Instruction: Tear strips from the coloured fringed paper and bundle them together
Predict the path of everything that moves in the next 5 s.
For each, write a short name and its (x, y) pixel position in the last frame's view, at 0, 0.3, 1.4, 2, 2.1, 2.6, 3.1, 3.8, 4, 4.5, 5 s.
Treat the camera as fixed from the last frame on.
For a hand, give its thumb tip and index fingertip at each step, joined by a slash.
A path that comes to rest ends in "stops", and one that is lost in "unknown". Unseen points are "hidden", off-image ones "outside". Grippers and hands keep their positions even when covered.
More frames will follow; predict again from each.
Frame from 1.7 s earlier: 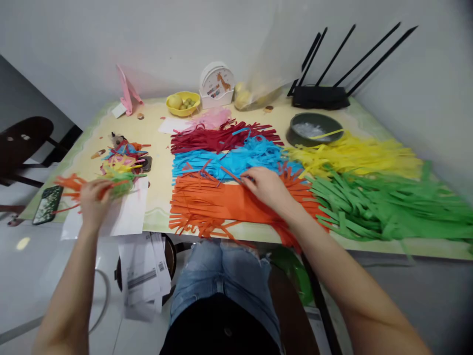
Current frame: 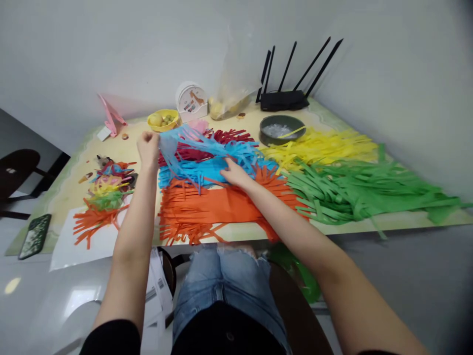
blue fringed paper sheet: (185, 146) (98, 110) (219, 177) (219, 189) (218, 190) (218, 191) (218, 192) (221, 198) (219, 203) (216, 197) (217, 195)
left hand: (156, 135)/(154, 138) (67, 103)/(65, 100) (204, 177)/(198, 174) (187, 192)/(196, 188) (182, 200)/(196, 191) (195, 195)/(197, 176) (191, 190)/(191, 186) (184, 197)/(194, 188) (182, 207)/(192, 211) (192, 208)/(194, 188) (200, 199)/(196, 202)
right hand: (221, 170)/(218, 159) (229, 161)/(225, 159) (237, 170)/(241, 174) (258, 184)/(240, 188) (259, 187)/(238, 190) (240, 188)/(231, 170) (242, 184)/(247, 183) (251, 191)/(247, 188) (262, 200)/(248, 214) (243, 199)/(241, 206) (241, 194)/(237, 191)

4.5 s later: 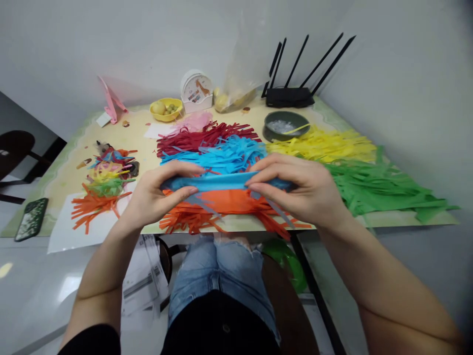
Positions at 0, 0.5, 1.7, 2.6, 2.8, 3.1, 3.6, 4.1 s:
blue fringed paper sheet: (224, 182) (224, 181) (224, 187) (223, 177) (220, 179) (218, 182) (222, 181) (209, 166)
left hand: (198, 192)/(201, 172) (207, 184)/(202, 188) (211, 190)/(210, 194) (200, 184)/(209, 177) (196, 187)/(207, 190) (199, 185)/(206, 193) (211, 180)/(213, 185) (201, 167)/(207, 164)
right hand: (250, 185)/(248, 192) (248, 181)/(245, 178) (250, 193)/(234, 197) (246, 178)/(237, 178) (248, 182)/(237, 184) (248, 183)/(233, 192) (246, 186)/(229, 189) (206, 168)/(208, 173)

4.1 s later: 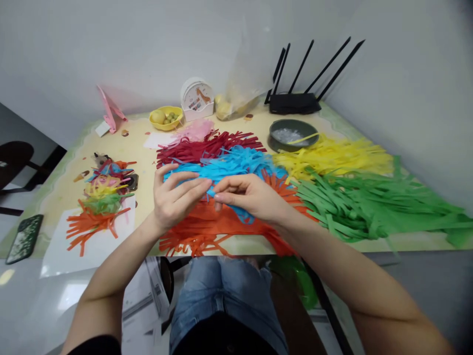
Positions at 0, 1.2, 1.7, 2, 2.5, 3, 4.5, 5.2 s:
blue fringed paper sheet: (213, 192) (193, 153) (214, 164) (206, 168) (201, 171) (203, 174) (182, 237) (86, 237)
left hand: (204, 191)/(211, 188) (190, 136)/(185, 136) (219, 154)/(218, 156) (216, 157)/(216, 160) (210, 165)/(214, 166) (218, 160)/(215, 161) (197, 212)/(191, 211) (119, 217)/(122, 216)

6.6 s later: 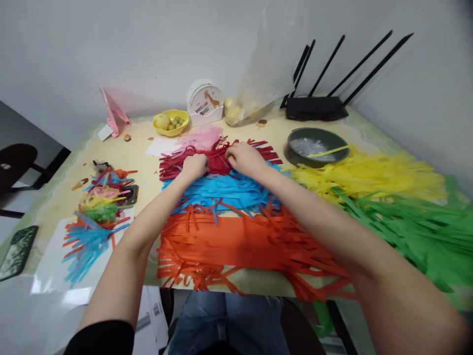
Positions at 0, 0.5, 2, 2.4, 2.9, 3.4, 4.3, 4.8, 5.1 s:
dark red fringed paper sheet: (216, 160) (215, 156) outside (217, 185) (238, 250) (266, 338) outside outside outside
left hand: (207, 169)/(206, 168) (206, 149)/(207, 149) outside (185, 176)/(187, 176) (193, 235)/(196, 228) (200, 267)/(192, 261) (223, 321)/(218, 264) (226, 302)/(207, 279) (233, 313)/(203, 284)
right hand: (229, 158)/(225, 160) (209, 176)/(209, 169) (217, 191)/(221, 184) (235, 198)/(227, 169) (256, 231)/(236, 220) (298, 280)/(288, 264) (321, 329)/(288, 325) (300, 312)/(302, 295) (307, 315)/(330, 323)

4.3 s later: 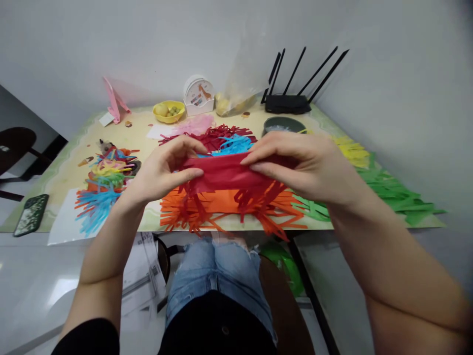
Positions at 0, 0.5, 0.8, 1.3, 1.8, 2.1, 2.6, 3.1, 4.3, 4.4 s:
left hand: (209, 173)/(207, 159) (211, 163)/(201, 165) (214, 171)/(199, 172) (194, 180)/(206, 183) (212, 174)/(207, 159) (213, 176)/(205, 176) (204, 177)/(215, 176) (210, 180)/(216, 162) (208, 185)/(215, 186) (207, 185)/(211, 190)
right hand: (251, 166)/(238, 170) (246, 171)/(250, 172) (249, 170)/(259, 175) (269, 176)/(259, 181) (251, 184)/(248, 191) (251, 178)/(248, 177) (255, 174)/(249, 173) (251, 182)/(241, 182) (249, 185)/(244, 184) (250, 188)/(243, 188)

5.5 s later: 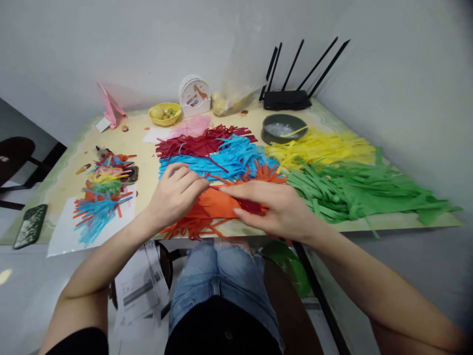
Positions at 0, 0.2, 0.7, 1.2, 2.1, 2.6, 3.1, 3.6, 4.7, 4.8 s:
dark red fringed paper sheet: (215, 188) (217, 188) (217, 175) (184, 137) (206, 155) (199, 183) (193, 204) (189, 209) (89, 212) (89, 212)
left hand: (205, 188)/(209, 190) (203, 192)/(212, 193) (204, 144)/(207, 140) (170, 102)/(163, 106) (217, 140)/(218, 139) (207, 166)/(209, 169) (202, 183)/(195, 184) (194, 191)/(190, 191) (148, 174)/(148, 174) (170, 150)/(171, 152)
right hand: (237, 203)/(221, 192) (219, 189)/(213, 193) (208, 143)/(204, 145) (266, 110)/(265, 113) (224, 146)/(221, 147) (205, 165)/(210, 167) (198, 184)/(201, 182) (196, 179)/(203, 182) (211, 141)/(209, 143) (205, 132)/(204, 132)

